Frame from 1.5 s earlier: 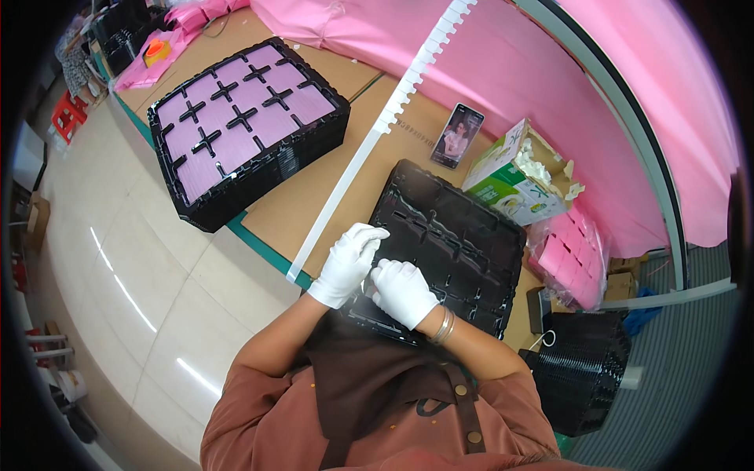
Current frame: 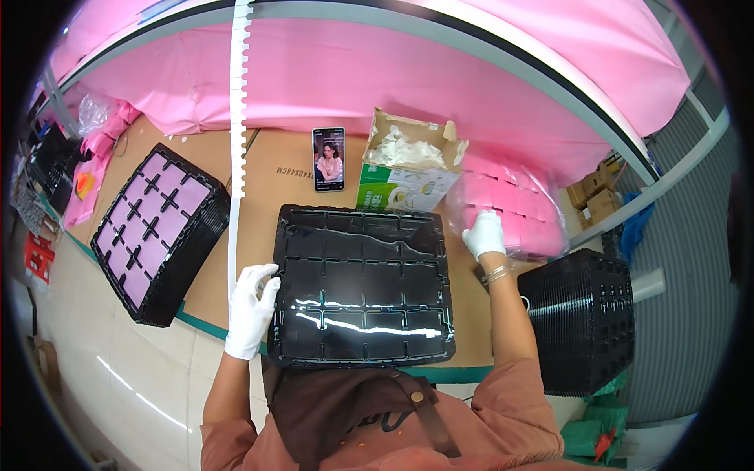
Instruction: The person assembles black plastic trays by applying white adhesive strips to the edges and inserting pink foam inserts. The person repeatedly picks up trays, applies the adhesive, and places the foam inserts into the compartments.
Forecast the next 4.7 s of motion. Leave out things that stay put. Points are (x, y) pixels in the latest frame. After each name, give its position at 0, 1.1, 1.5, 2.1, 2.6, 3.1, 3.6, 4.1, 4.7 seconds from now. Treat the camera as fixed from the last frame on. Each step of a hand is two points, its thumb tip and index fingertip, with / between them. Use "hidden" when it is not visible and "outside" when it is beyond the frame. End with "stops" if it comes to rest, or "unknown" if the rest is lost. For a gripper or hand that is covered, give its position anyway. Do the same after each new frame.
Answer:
pink foam insert: (509, 206) (496, 210) (421, 285) (356, 302) (362, 294) (360, 285) stops
left hand: (274, 283)/(274, 270) (451, 224)/(477, 257) (355, 281)/(355, 276) (302, 291)/(300, 246) (312, 277)/(300, 249) (308, 274)/(293, 248) (301, 273)/(285, 234) (277, 270)/(260, 239) (315, 212)/(317, 219)
right hand: (467, 230)/(482, 219) (509, 231)/(505, 234) (397, 343)/(391, 337) (429, 282)/(418, 256) (430, 287)/(434, 257) (426, 286)/(432, 266) (437, 290)/(446, 260) (458, 282)/(469, 265) (422, 223)/(419, 217)

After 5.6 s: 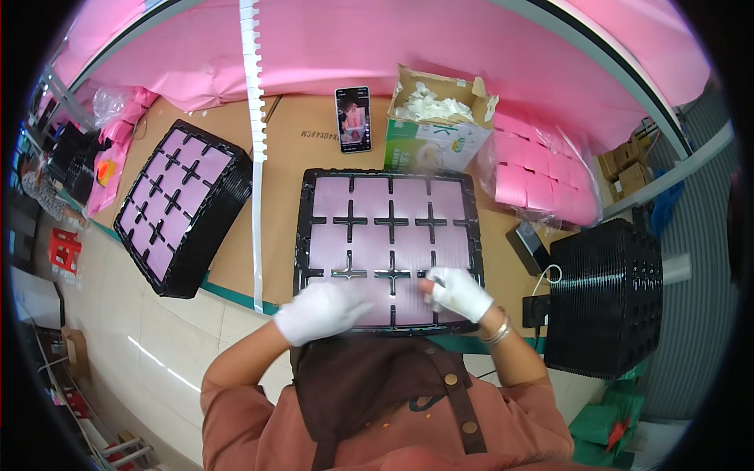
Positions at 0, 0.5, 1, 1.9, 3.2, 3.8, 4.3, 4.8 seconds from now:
black plastic tray: (389, 250) (390, 248) (389, 249) (163, 201) stops
pink foam insert: (390, 247) (393, 246) (390, 246) (162, 198) (169, 199) stops
white notched adhesive strip: (258, 151) (258, 151) (258, 151) (258, 151) (265, 97) (278, 113) (285, 126) (289, 126)
left hand: (368, 309)/(356, 306) (300, 269)/(297, 262) (307, 263)/(289, 249) (135, 261)/(122, 253) (286, 175)/(290, 182) (304, 251)/(304, 256) (303, 292)/(297, 295) (302, 316)/(297, 316)
right hand: (422, 284)/(431, 296) (482, 263)/(481, 265) (489, 264)/(482, 267) (411, 281)/(406, 273) (365, 206)/(357, 185) outside outside outside

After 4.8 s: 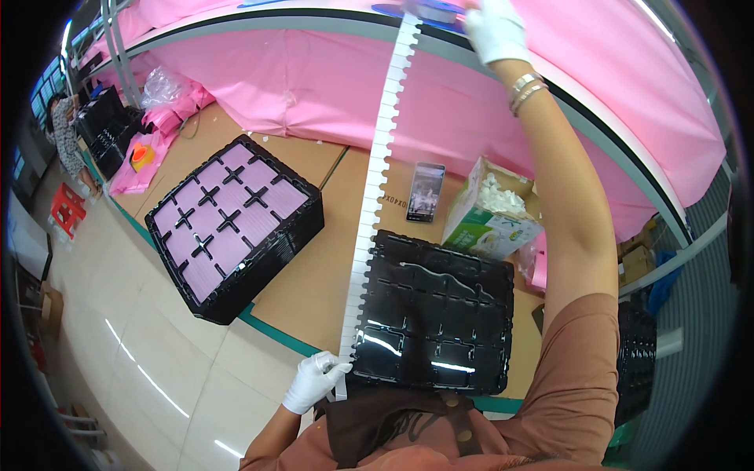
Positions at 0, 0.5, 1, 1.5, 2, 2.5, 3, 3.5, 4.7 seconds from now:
white notched adhesive strip: (375, 188) (341, 199) (338, 177) (323, 177) (329, 175) (318, 183) (336, 190) (304, 204) (329, 211)
blue tape reel: (426, 11) (439, 25) (447, 26) (447, 26) hidden hidden hidden hidden hidden
left hand: (350, 367)/(343, 365) (316, 378)/(311, 378) (356, 305)/(359, 303) (363, 303)/(367, 303) (328, 291)/(334, 292) (323, 301)/(330, 299) (358, 305)/(365, 299) (313, 298)/(319, 298) (369, 303)/(371, 302)
right hand: (474, 13)/(476, 3) (471, 40)/(472, 22) (365, 312)/(363, 306) (373, 320)/(376, 317) (405, 258)/(405, 256) (393, 260)/(402, 250) (367, 312)/(367, 310) (378, 344)/(381, 338) (411, 333)/(418, 330)

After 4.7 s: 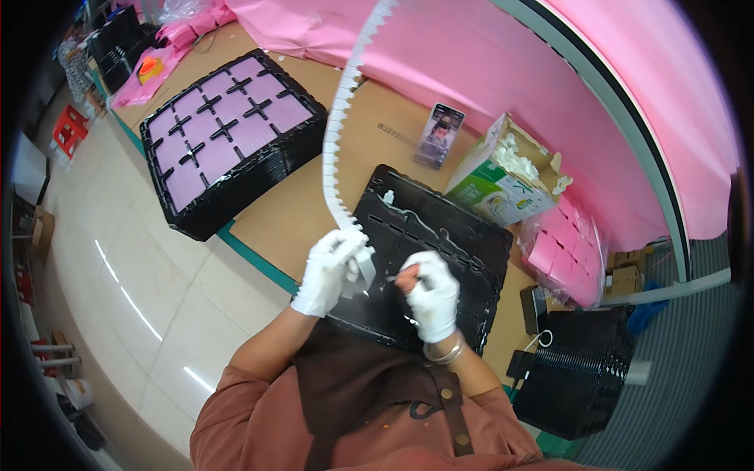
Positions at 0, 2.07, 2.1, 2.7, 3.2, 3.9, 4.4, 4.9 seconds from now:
white notched adhesive strip: (336, 127) (382, 119) (383, 119) (389, 125) (396, 138) (403, 152) (377, 143) (341, 125)
left hand: (358, 237)/(360, 237) (359, 239)/(354, 245) (360, 240)/(355, 246) (394, 252)/(394, 252) (384, 246)/(387, 249) (364, 251)/(364, 245) (332, 255)/(325, 231) (298, 245)/(286, 224)
right hand: (397, 279)/(405, 278) (496, 248)/(501, 250) (496, 247)/(501, 248) (431, 260)/(431, 253) (399, 291)/(404, 288) (470, 343)/(475, 337) (470, 339)/(478, 331) (471, 340)/(472, 338)

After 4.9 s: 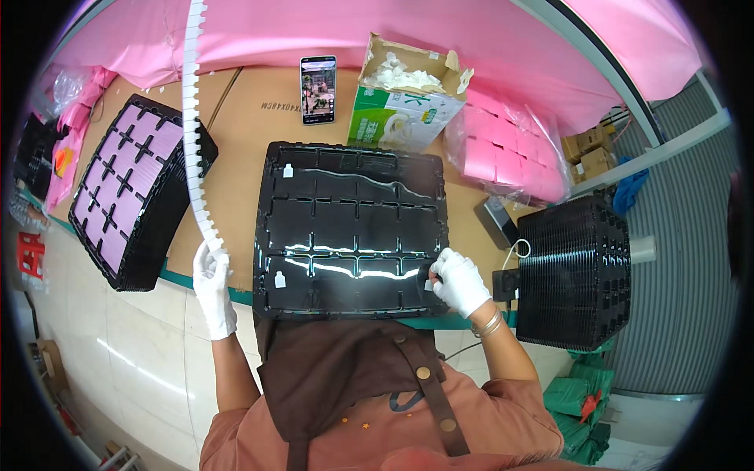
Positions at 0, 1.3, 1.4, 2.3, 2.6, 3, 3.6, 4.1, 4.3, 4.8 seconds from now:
white notched adhesive strip: (192, 130) (182, 129) (180, 132) (166, 157) (166, 157) (166, 157) (166, 157) (161, 149) (168, 143) (161, 141)
small white adhesive tab: (280, 280) (280, 280) (280, 280) (280, 280) (285, 281) (295, 299) hidden hidden hidden hidden
left hand: (223, 255)/(207, 239) (233, 284)/(202, 273) (235, 285)/(206, 274) (254, 280)/(246, 273) (260, 288)/(235, 277) (259, 286)/(232, 276) (273, 288)/(228, 269) (254, 283)/(222, 267) (239, 289)/(222, 276) (241, 290)/(225, 276)
right hand: (436, 280)/(437, 278) (298, 171)/(301, 164) (298, 172)/(303, 164) (296, 267)/(291, 266) (294, 272)/(296, 269) (308, 285)/(305, 280) (291, 237)/(286, 221) (256, 259)/(260, 252) (245, 252)/(247, 250) (236, 254)/(238, 239)

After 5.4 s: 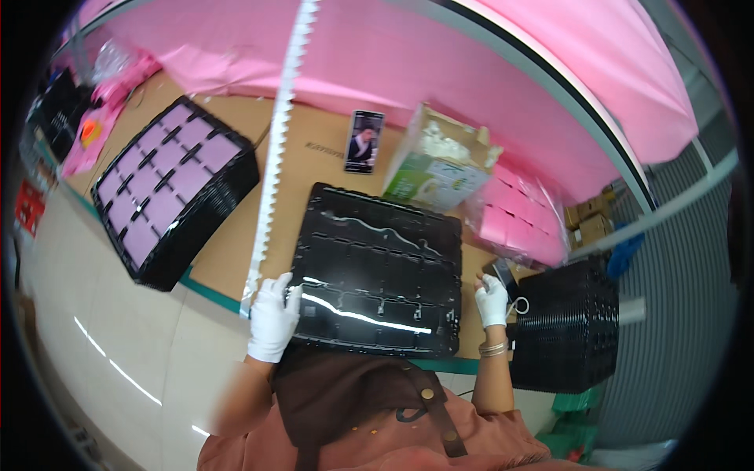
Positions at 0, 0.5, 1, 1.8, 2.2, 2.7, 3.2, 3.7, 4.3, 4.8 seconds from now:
pink foam insert: (522, 217) (522, 217) (522, 217) (523, 214) (523, 214) (522, 213) (534, 211) (463, 250) (382, 281) (384, 279)
left hand: (297, 290)/(288, 277) (282, 289)/(273, 275) (311, 261)/(303, 242) (303, 268)/(295, 252) (310, 268)/(302, 251) (309, 271)/(300, 256) (335, 262)/(335, 251) (401, 242)/(428, 261) (349, 274)/(350, 263) (348, 273)/(338, 243)
right hand: (479, 283)/(479, 277) (486, 242)/(495, 220) (493, 231)/(495, 218) (496, 229)/(495, 219) (498, 227)/(496, 219) (502, 224)/(498, 217) (541, 198)/(533, 204) (422, 325)/(413, 307) (415, 243)/(424, 236) (423, 253)/(403, 254)

